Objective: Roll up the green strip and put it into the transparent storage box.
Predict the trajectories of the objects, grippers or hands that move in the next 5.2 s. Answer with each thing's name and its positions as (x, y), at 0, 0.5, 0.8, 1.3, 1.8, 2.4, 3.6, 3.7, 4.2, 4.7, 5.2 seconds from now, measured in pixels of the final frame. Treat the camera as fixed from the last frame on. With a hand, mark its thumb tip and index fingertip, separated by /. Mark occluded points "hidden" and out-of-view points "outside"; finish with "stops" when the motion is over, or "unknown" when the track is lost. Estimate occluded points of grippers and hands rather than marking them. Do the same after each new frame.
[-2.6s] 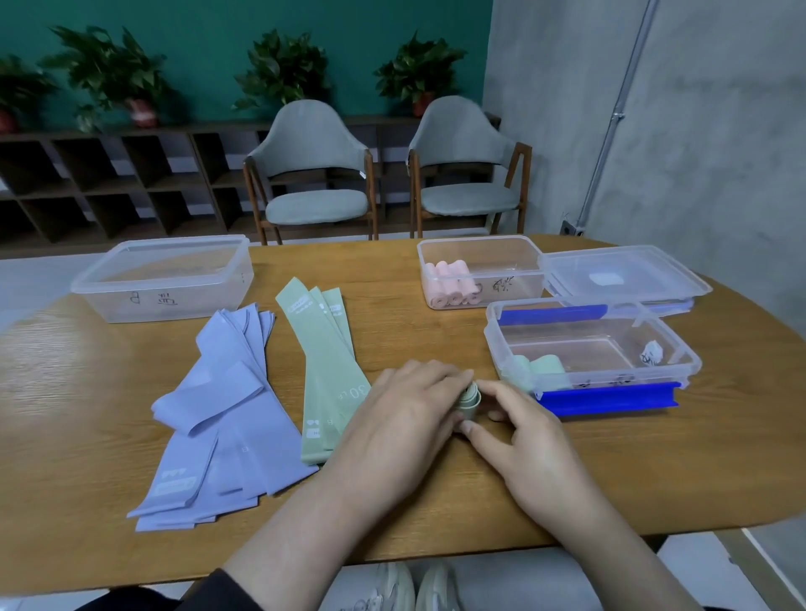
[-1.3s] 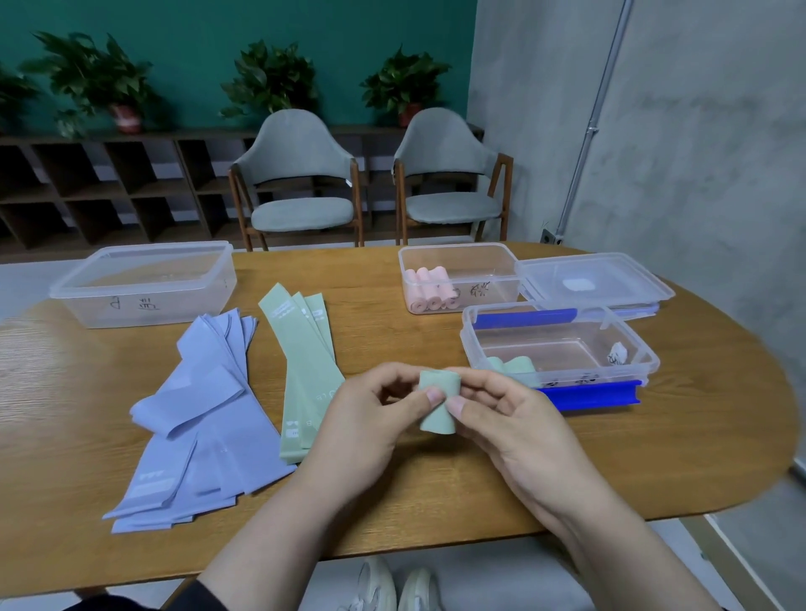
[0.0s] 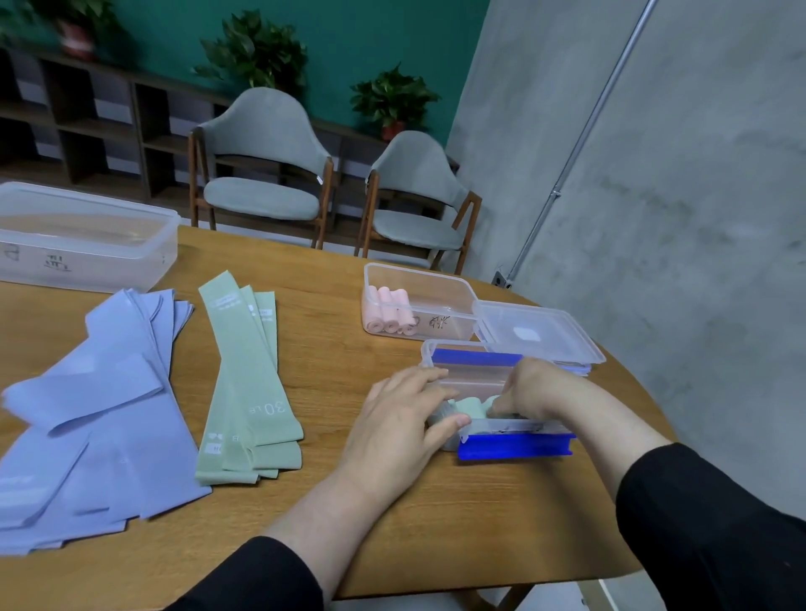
green resistance band: (249, 359) (249, 359) (249, 359) (249, 359) (249, 359) (249, 359) (249, 359) (249, 359) (249, 359) (245, 362) (269, 352)
left hand: (465, 415)/(458, 392) (464, 416)/(457, 393) (464, 414)/(458, 390) (431, 408)/(432, 388) (449, 428)/(450, 390) (448, 426)/(452, 387) (448, 425)/(451, 384) (448, 426)/(452, 384) (446, 422)/(449, 384) (238, 395)/(244, 397) (274, 350)/(286, 376)
right hand: (487, 411)/(511, 406) (494, 403)/(514, 409) (503, 394)/(517, 403) (501, 337)/(500, 358) (500, 407)/(511, 412) (494, 407)/(506, 400) (495, 404)/(509, 411) (494, 405)/(506, 414) (502, 357)/(517, 382) (278, 439)/(266, 423) (276, 362)/(258, 370)

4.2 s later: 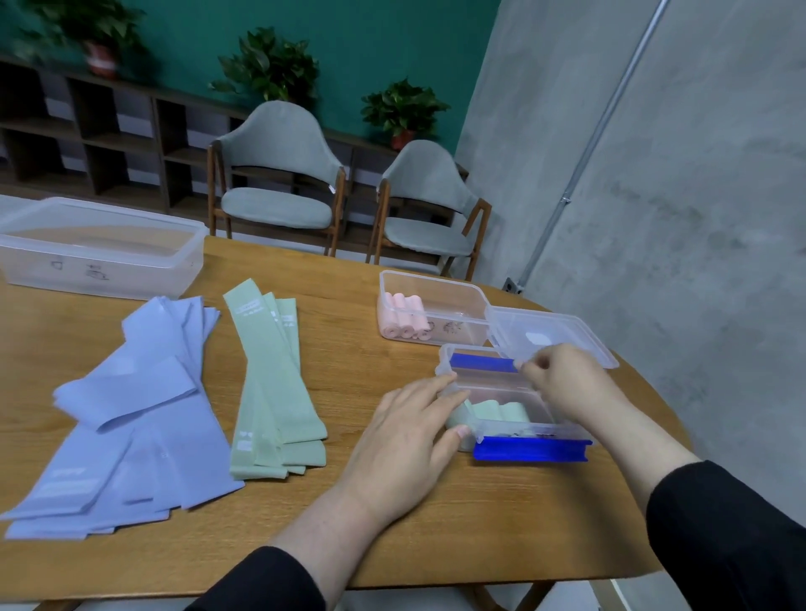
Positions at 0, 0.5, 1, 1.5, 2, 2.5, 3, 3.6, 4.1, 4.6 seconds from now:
green resistance band: (273, 362) (270, 365) (293, 355) (343, 330) (374, 363) (358, 414) stops
left hand: (466, 423)/(468, 387) (270, 396)/(275, 398) (307, 353)/(317, 377) (321, 249)/(351, 269) (370, 209)/(378, 183) (354, 441)/(347, 437) (349, 430)/(348, 435) (356, 496)/(345, 503) (347, 496)/(342, 495) (350, 479)/(341, 486)
right hand: (519, 362)/(533, 386) (306, 438)/(295, 422) (307, 365)/(291, 371) (330, 350)/(325, 316) (381, 378)/(384, 359) (369, 447)/(368, 421) (387, 446)/(374, 446) (370, 505)/(373, 503) (371, 501)/(368, 501) (376, 491)/(369, 492)

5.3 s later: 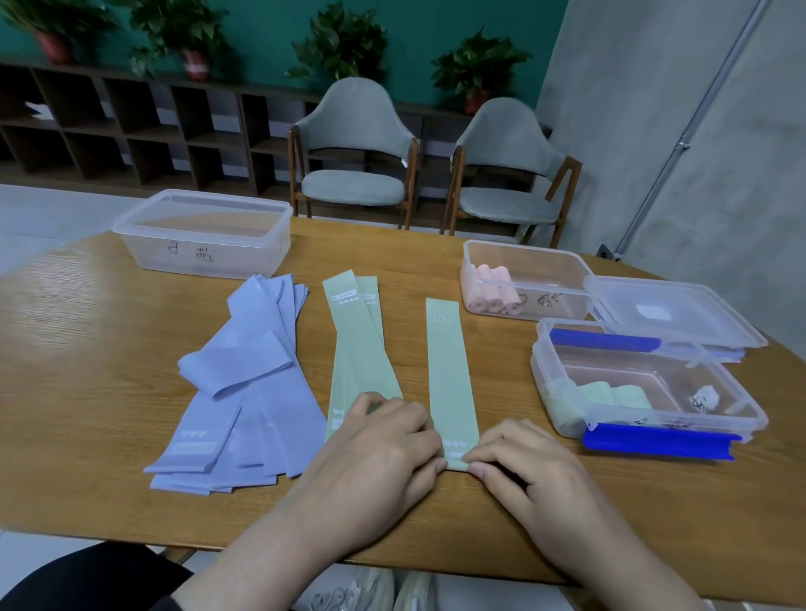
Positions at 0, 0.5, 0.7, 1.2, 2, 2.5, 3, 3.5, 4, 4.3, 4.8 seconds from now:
green resistance band: (451, 391) (452, 393) (452, 393) (450, 397) (454, 400) (454, 405) (450, 406) (455, 409) stops
left hand: (444, 449)/(431, 461) (446, 456)/(436, 455) (443, 448)/(433, 457) (443, 452)/(434, 452) (443, 451)/(441, 441) (440, 445)/(438, 445) (442, 445)/(436, 447) (442, 451)/(439, 445) stops
right hand: (472, 462)/(464, 466) (471, 459)/(459, 458) (472, 459)/(460, 454) (469, 461)/(459, 449) (472, 459)/(461, 442) (471, 460)/(462, 447) (468, 463)/(463, 446) (470, 467)/(463, 446) (470, 464)/(464, 449) (470, 463)/(462, 441) (468, 466)/(462, 438)

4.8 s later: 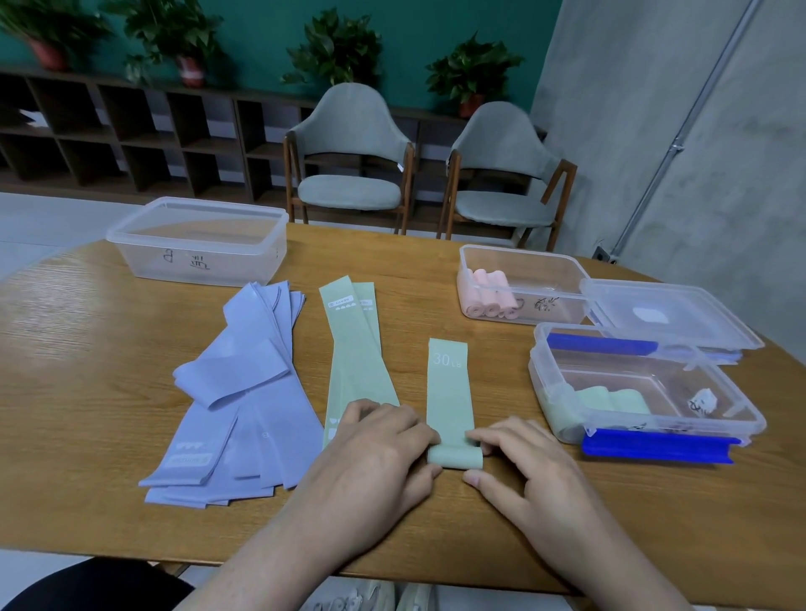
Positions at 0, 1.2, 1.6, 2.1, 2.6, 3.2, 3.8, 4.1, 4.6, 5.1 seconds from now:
green resistance band: (451, 421) (451, 428) (451, 432) (451, 435) (451, 438) (452, 442) (453, 445) stops

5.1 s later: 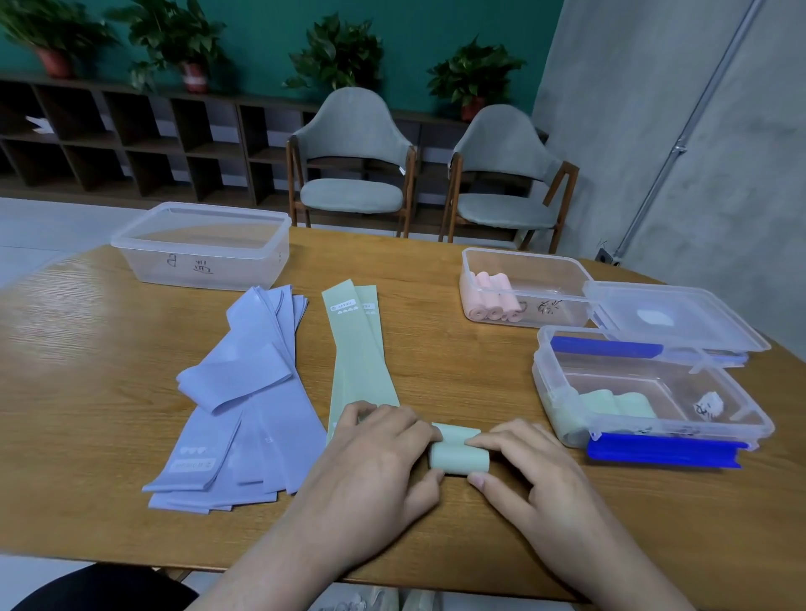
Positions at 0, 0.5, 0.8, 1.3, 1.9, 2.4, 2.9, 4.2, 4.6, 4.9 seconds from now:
green resistance band: (458, 455) (461, 448) (456, 436) (480, 413) (502, 414) (699, 363) (663, 403) (667, 409) stops
green resistance band: (363, 360) (363, 360) (363, 360) (363, 360) (363, 360) (363, 360) (363, 360) (363, 360) (374, 382) (386, 384)
left hand: (442, 467)/(440, 444) (442, 444)/(448, 433) (452, 447)/(451, 415) (469, 416)/(483, 374) (488, 399)/(498, 374) (579, 394)/(565, 366) (584, 405)/(578, 373) (444, 327)/(451, 331) (375, 364)/(372, 369) (361, 345)/(363, 360)
right hand: (473, 478)/(463, 449) (473, 454)/(466, 442) (468, 442)/(459, 416) (475, 430)/(476, 405) (500, 421)/(501, 395) (691, 364)/(710, 368) (655, 403)/(683, 398) (493, 341)/(497, 362) (396, 466)/(386, 449) (433, 402)/(418, 417)

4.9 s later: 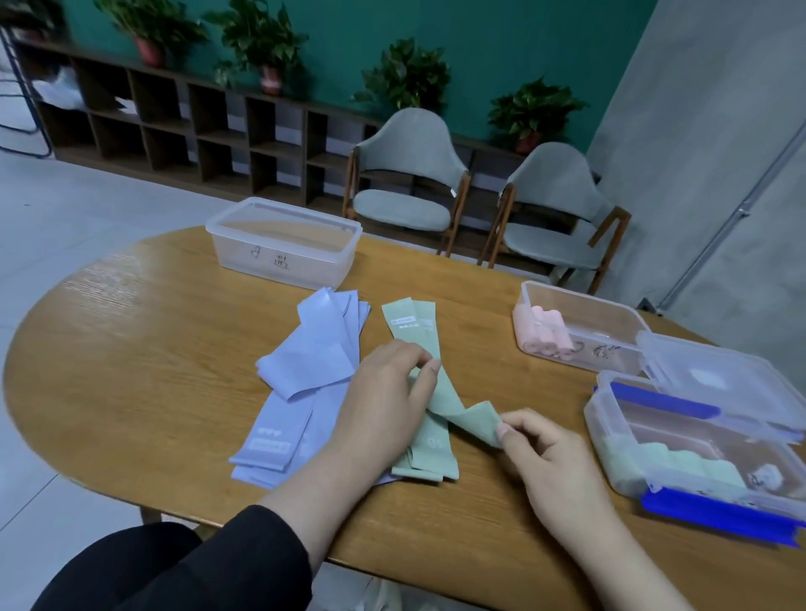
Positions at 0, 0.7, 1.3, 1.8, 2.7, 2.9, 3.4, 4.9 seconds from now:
green resistance band: (448, 401) (551, 369) (514, 425) (489, 425) (494, 440) (498, 445) (514, 429) (512, 427)
left hand: (435, 360)/(432, 374) (552, 347)/(575, 367) (516, 295)/(514, 270) (497, 398)/(480, 359) (494, 394)/(494, 354) (476, 374)/(476, 352) (519, 480)/(504, 478) (520, 507)/(495, 514)
right hand: (496, 426)/(484, 439) (500, 401)/(517, 347) (531, 431)/(554, 395) (511, 433)/(521, 396) (514, 424)/(517, 384) (520, 428)/(519, 397) (538, 485)/(545, 501) (543, 521)/(542, 526)

